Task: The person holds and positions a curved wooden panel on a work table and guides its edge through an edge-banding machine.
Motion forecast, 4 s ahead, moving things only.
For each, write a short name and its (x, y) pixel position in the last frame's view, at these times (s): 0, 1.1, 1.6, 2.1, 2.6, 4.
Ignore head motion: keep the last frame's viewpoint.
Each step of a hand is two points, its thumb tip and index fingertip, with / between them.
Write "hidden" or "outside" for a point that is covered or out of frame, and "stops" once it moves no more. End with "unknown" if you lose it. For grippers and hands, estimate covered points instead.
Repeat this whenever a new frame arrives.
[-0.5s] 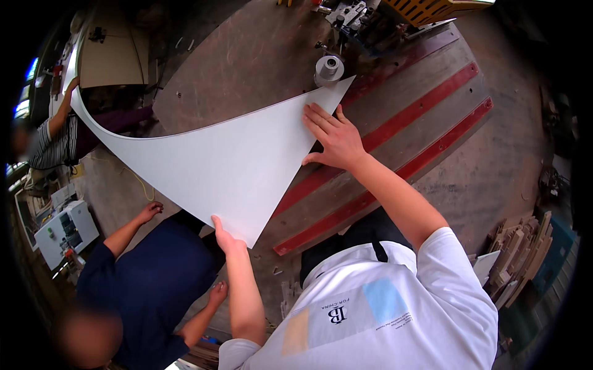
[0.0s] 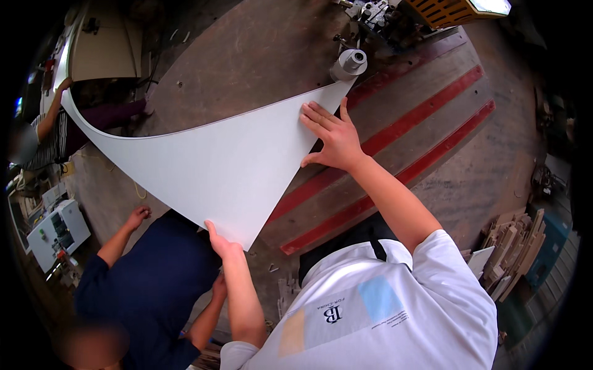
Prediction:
curved white wooden panel: (221, 166) (177, 169) (177, 197) (188, 216) (196, 220) (229, 251)
left hand: (204, 220)/(215, 211) (170, 214)/(179, 205) (179, 230)/(188, 224) (196, 248)/(209, 246) (197, 271)/(207, 257) (231, 246)/(242, 222)
right hand: (305, 163)/(302, 116) (247, 155)/(237, 119) (285, 117)/(271, 90) (334, 134)/(343, 99) (327, 164)/(324, 172) unknown

